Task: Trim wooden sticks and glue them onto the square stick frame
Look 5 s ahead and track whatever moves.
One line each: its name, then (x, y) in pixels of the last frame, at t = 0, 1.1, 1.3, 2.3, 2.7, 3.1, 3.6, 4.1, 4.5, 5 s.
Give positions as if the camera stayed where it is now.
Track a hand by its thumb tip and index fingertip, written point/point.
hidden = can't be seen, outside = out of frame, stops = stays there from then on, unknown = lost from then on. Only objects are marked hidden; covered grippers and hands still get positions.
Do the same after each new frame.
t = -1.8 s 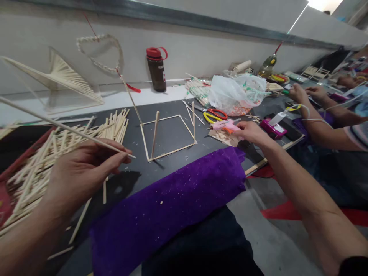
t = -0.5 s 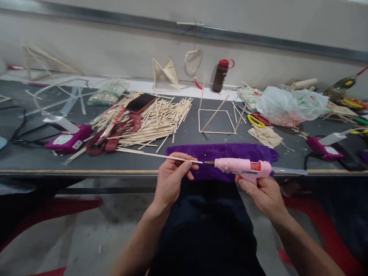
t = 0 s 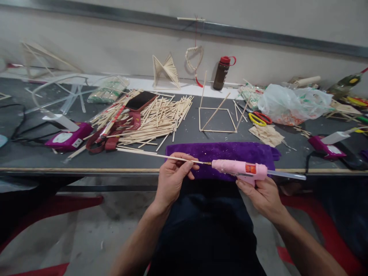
pink hot glue gun: (241, 169) (250, 154) (284, 125) (280, 137) stops
thin wooden stick: (161, 156) (157, 153) (161, 151) (190, 106) (252, 98) (227, 106) (220, 105) (215, 104) stops
left hand: (194, 162)/(192, 160) (190, 160)/(188, 159) (195, 161)/(192, 159) (198, 143)/(199, 148) (195, 128)/(197, 125) (195, 123)/(199, 124) (195, 126)/(197, 127) (196, 129)/(198, 129) stops
right hand: (238, 181)/(234, 180) (249, 163)/(248, 161) (282, 132)/(282, 137) (197, 133)/(194, 133) (233, 113)/(233, 118) (219, 113)/(218, 118) (211, 111)/(211, 115) (205, 112)/(207, 117) stops

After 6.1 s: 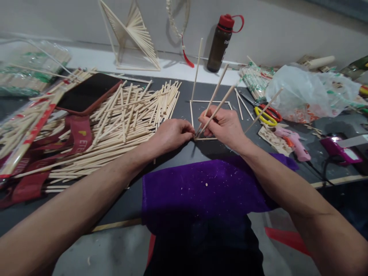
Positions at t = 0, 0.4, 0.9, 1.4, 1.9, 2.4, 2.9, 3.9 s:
thin wooden stick: (213, 99) (219, 100) (226, 99) (223, 101) (220, 101) (215, 100) (213, 98) (206, 99)
right hand: (201, 119)/(203, 125) (205, 118)/(205, 123) (208, 114)/(209, 121) (206, 117)/(207, 123) (205, 117)/(206, 124) (201, 119)/(203, 125) (201, 118)/(202, 125) (204, 132)/(202, 129)

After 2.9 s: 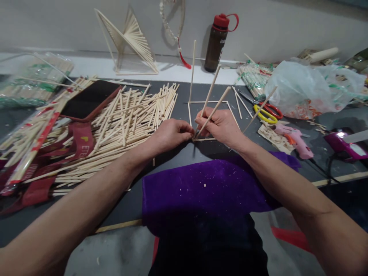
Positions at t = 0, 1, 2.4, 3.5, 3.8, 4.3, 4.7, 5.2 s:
thin wooden stick: (208, 99) (202, 100) (197, 100) (193, 102) (199, 108) (214, 127) (207, 132) (213, 110)
right hand: (197, 119)/(200, 127) (202, 133)/(199, 130) (199, 130)/(199, 133) (198, 132)/(198, 133) (200, 131)/(198, 134) (201, 132)/(199, 134) (199, 135)/(197, 132) (199, 132)/(195, 133)

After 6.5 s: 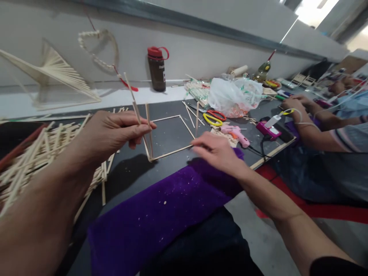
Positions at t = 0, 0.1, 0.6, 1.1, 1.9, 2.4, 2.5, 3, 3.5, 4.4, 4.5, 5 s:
pink hot glue gun: (236, 134) (228, 129) (245, 126) (252, 131) (183, 143) (182, 142) (182, 142) (182, 142) (184, 143) (182, 142) (183, 143) (186, 144)
right hand: (195, 146)/(191, 147) (227, 132)/(223, 132) (245, 133)/(246, 135) (240, 146)/(237, 147) (178, 157)/(187, 156) (179, 156)/(189, 157) (178, 155)/(189, 157) (177, 155)/(187, 155) (180, 156)/(189, 156) (179, 156)/(188, 156) (179, 156)/(189, 156) (182, 157)/(193, 158)

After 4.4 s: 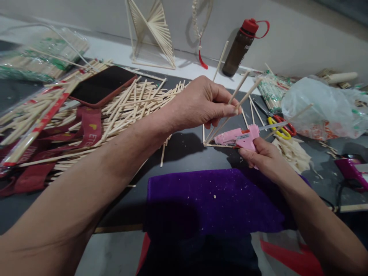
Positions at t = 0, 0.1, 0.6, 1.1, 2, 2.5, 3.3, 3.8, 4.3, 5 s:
pink hot glue gun: (240, 137) (242, 138) (243, 140) (243, 141) (245, 135) (238, 133) (239, 132) (248, 139) (243, 145) (236, 153)
right hand: (239, 151)/(249, 156) (240, 151)/(250, 156) (241, 153)/(253, 161) (242, 154)/(251, 161) (242, 148)/(250, 154) (236, 145)/(246, 149) (236, 145)/(245, 149) (245, 154)/(254, 160) unknown

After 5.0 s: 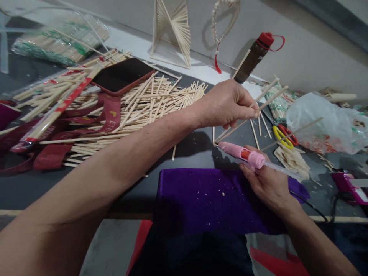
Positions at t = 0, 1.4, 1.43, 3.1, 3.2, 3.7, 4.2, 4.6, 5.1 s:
pink hot glue gun: (244, 155) (243, 158) (243, 159) hidden (249, 156) (250, 158) (242, 157) (255, 155) (250, 152)

